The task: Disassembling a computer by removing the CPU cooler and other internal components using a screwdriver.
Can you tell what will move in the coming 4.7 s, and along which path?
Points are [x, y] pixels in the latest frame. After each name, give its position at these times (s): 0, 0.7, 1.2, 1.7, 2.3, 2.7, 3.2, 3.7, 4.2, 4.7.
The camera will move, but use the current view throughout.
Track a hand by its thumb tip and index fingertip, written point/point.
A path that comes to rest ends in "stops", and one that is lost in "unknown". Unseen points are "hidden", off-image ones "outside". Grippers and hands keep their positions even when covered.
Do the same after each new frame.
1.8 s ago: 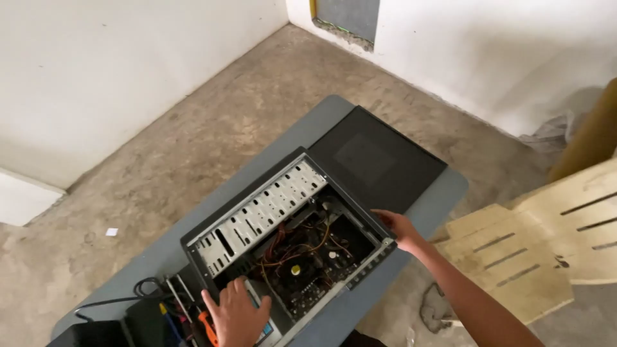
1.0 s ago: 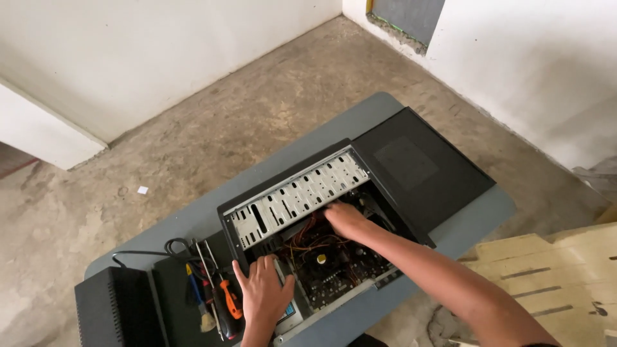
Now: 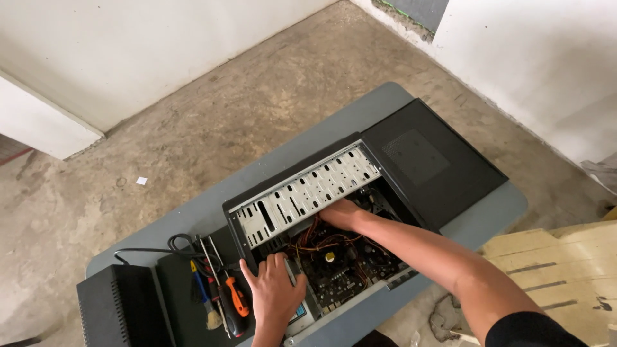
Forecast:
right hand: [327, 214]/[328, 218] [334, 223]/[330, 221] [318, 227]/[316, 219] [323, 227]/[318, 219] [320, 218]/[312, 212] [320, 216]/[311, 210] [326, 217]/[315, 214] [343, 244]/[345, 239] [368, 206]/[368, 198] [363, 203]/[370, 217]

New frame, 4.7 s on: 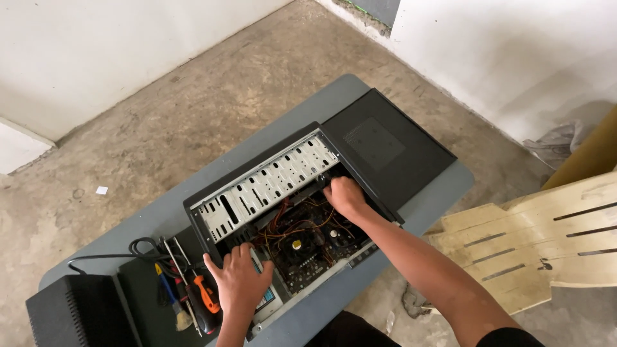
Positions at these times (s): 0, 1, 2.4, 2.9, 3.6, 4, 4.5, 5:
right hand: [327, 191]/[333, 203] [326, 194]/[333, 187] [305, 223]/[310, 217] [314, 207]/[314, 208] [285, 199]/[283, 199] [291, 202]/[290, 203] [292, 204]/[293, 206] [292, 204]/[295, 208]

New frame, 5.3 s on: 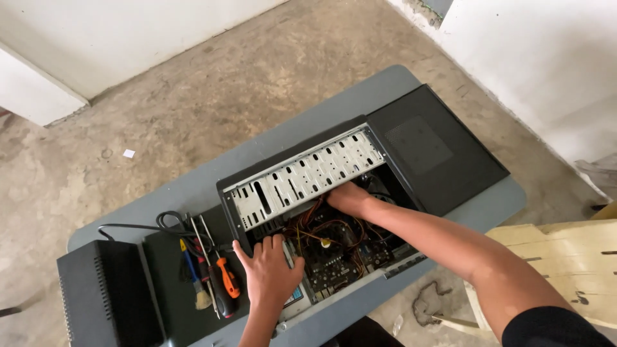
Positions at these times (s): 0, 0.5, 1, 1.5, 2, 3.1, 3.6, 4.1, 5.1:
black cable with white connectors: [384, 199] [386, 201] [384, 198] hidden hidden hidden hidden hidden [381, 220]
left hand: [300, 256]/[279, 241] [298, 256]/[278, 241] [298, 256]/[279, 243] [298, 256]/[280, 241] [305, 261]/[288, 232] [305, 261]/[292, 243] stops
right hand: [326, 197]/[329, 203] [322, 199]/[329, 207] [323, 199]/[331, 209] [335, 200]/[347, 213] [328, 269]/[317, 269] [340, 192]/[335, 197] [340, 196]/[332, 198] [341, 200]/[330, 197] [386, 205]/[379, 201]

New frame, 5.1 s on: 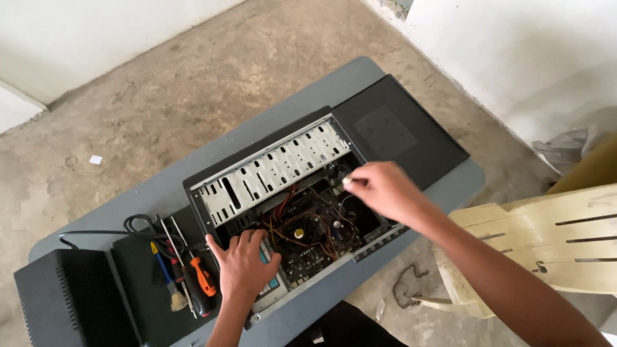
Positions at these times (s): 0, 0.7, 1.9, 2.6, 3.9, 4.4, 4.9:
black cable with white connectors: [345, 204] [318, 277] hidden [130, 346] stops
left hand: [277, 252]/[263, 234] outside/[275, 272] [124, 302]/[69, 306] [230, 217]/[195, 207] stops
right hand: [349, 189]/[344, 187] [377, 192]/[363, 198] [341, 226]/[340, 222] [334, 199]/[342, 197] [344, 213]/[356, 214] [345, 218]/[355, 216] [352, 217]/[358, 223]

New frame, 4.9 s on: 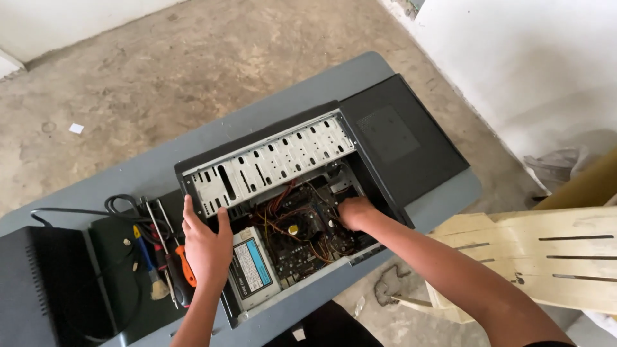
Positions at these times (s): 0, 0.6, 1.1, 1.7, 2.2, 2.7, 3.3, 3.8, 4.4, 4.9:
right hand: [347, 218]/[353, 225] [338, 223]/[349, 219] [331, 220]/[347, 217] [348, 236]/[365, 232] [351, 242]/[362, 239] [349, 239]/[357, 234] [350, 240]/[360, 238] [289, 240]/[292, 233] [286, 261]/[288, 261] [289, 258]/[297, 266]

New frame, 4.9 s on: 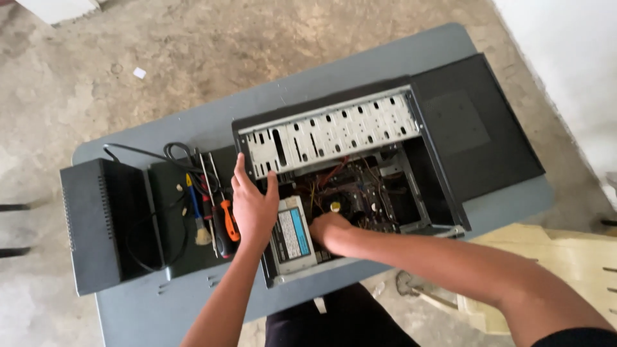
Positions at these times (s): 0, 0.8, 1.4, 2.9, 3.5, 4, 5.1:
yellow and black power cable: [313, 198] [311, 200] [310, 198] [309, 197] [309, 197] [309, 195] [328, 183]
left hand: [273, 172]/[241, 154] [295, 208]/[271, 161] stops
right hand: [324, 233]/[330, 242] [324, 244]/[327, 244] [325, 231]/[330, 236] [317, 235]/[313, 237] [315, 233]/[318, 235] [319, 229]/[322, 232] [348, 187]/[341, 185]

